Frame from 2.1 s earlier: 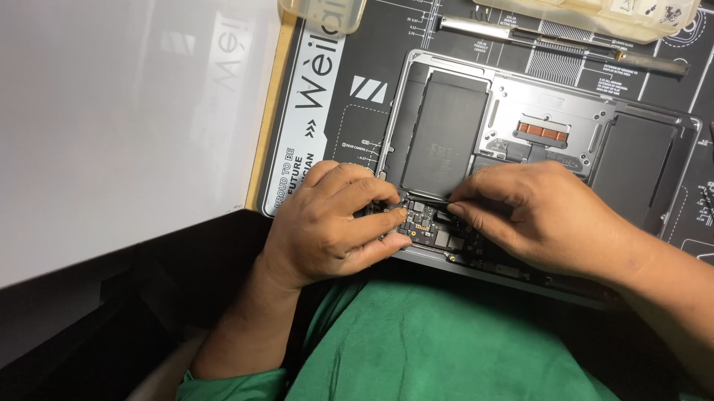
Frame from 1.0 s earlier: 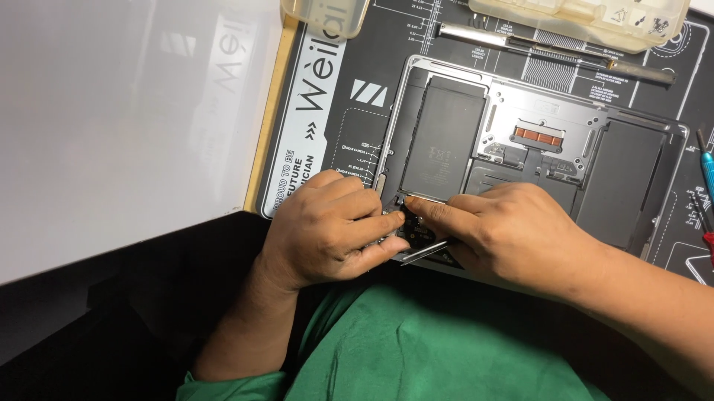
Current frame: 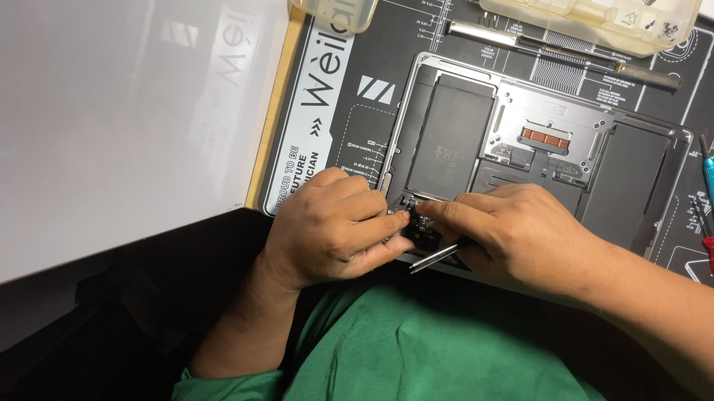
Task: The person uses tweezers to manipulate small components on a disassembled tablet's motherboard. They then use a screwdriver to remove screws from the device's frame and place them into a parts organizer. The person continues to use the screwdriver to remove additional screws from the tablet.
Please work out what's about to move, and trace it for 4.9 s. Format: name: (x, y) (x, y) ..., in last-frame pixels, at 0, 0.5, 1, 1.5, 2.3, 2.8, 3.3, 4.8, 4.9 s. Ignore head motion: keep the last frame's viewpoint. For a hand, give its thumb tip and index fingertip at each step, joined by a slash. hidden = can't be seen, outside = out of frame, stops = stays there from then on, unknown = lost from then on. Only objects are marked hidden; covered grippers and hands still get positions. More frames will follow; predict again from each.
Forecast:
black tweezers: (446, 252) (445, 250) (463, 222) (486, 220) (525, 205) (502, 239) (503, 232) (496, 238) (496, 238)
right hand: (455, 231)/(423, 207) (443, 231)/(419, 205) (485, 235)/(485, 222) (478, 228)/(479, 213) (503, 212)/(472, 198) (455, 241)/(436, 222) (458, 222)/(443, 213) (450, 230)/(439, 216) (451, 230)/(440, 219)

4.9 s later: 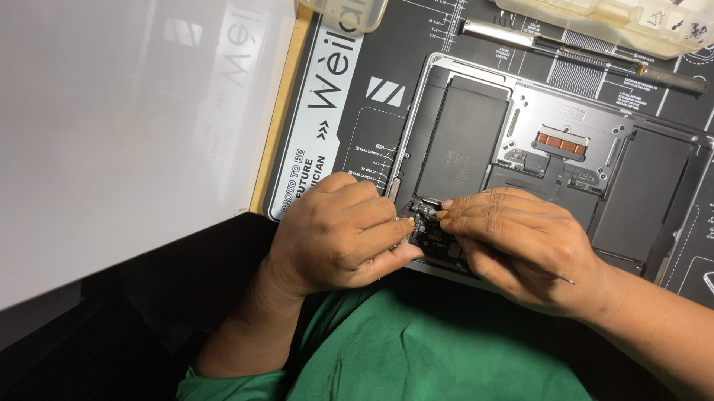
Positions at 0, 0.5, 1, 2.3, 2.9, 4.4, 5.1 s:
black tweezers: (508, 250) (504, 266) (504, 257) (507, 256) (518, 208) (499, 215) (511, 216)
right hand: (461, 240)/(449, 228) (457, 251)/(441, 236) (459, 243)/(446, 230) (462, 241)/(449, 229) (477, 205)/(482, 207) (463, 219)/(460, 213) (471, 217)/(473, 214)

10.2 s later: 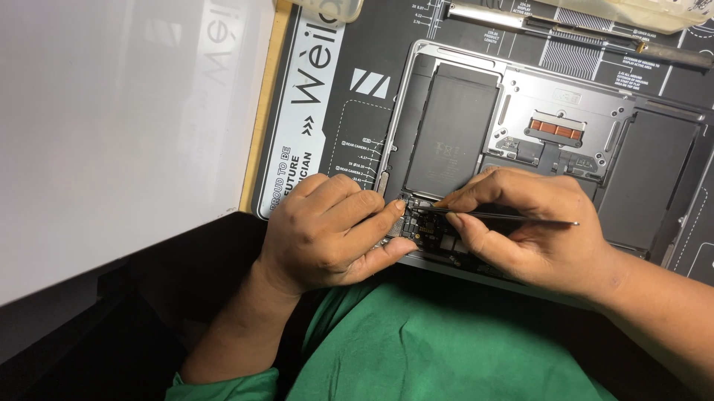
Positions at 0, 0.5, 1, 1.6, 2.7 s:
right hand: (454, 220)/(456, 215) (452, 219)/(455, 211) (451, 212)/(451, 209) (450, 215)/(454, 211) (453, 207)/(457, 200)

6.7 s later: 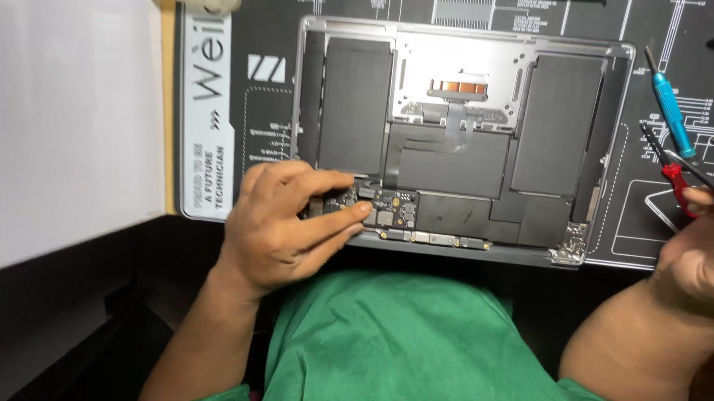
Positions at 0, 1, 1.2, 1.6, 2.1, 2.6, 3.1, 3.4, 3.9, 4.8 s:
black tweezers: (683, 167) outside outside (653, 128) (661, 146) stops
blue precision screwdriver: (669, 109) (669, 109) (669, 109) (669, 109) (669, 109) (669, 109) (686, 90) outside outside outside
left hand: (361, 224)/(367, 210) (324, 180)/(321, 173) (299, 163)/(292, 175) (311, 161)/(286, 98) (314, 166)/(288, 91) (312, 158)/(288, 87) (314, 163)/(289, 90) (303, 158)/(284, 89) outside outside
right hand: outside/(712, 197) outside outside (614, 188)/(629, 147) (625, 176)/(647, 134) outside (695, 103)/(700, 104) outside outside outside

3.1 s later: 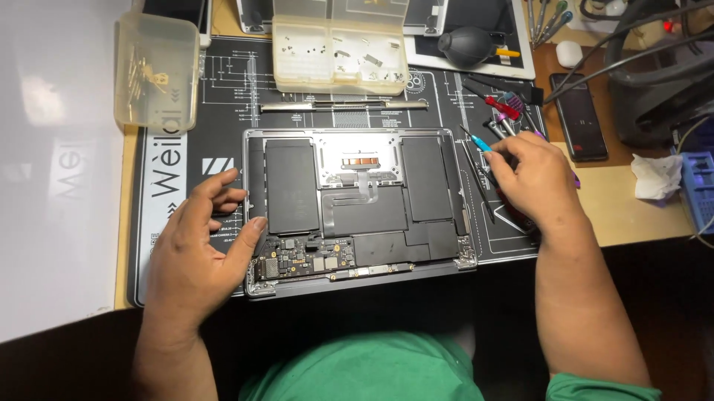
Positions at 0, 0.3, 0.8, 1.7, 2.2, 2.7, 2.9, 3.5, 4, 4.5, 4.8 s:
blue precision screwdriver: (484, 148) (512, 118) (477, 50) (477, 74) (476, 77) (476, 76) (476, 77) (509, 66) (504, 178) (476, 196) (501, 192)
left hand: (259, 225)/(234, 174) (252, 219)/(233, 170) (275, 25)/(281, 30) (298, 48)/(297, 53) (304, 39)/(301, 44) (305, 40)/(301, 39) (314, 43)/(311, 41) (427, 165)/(417, 174) (386, 139)/(375, 136) (382, 149)/(376, 146) (385, 148)/(377, 146)
right hand: (491, 154)/(495, 155) (510, 126)/(522, 122) (464, 55)/(465, 44) (461, 80)/(455, 73) (461, 81)/(453, 76) (459, 83)/(452, 76) (461, 82)/(453, 76) (488, 67)/(485, 62) (483, 174)/(479, 168) (454, 190)/(456, 187) (481, 186)/(483, 181)

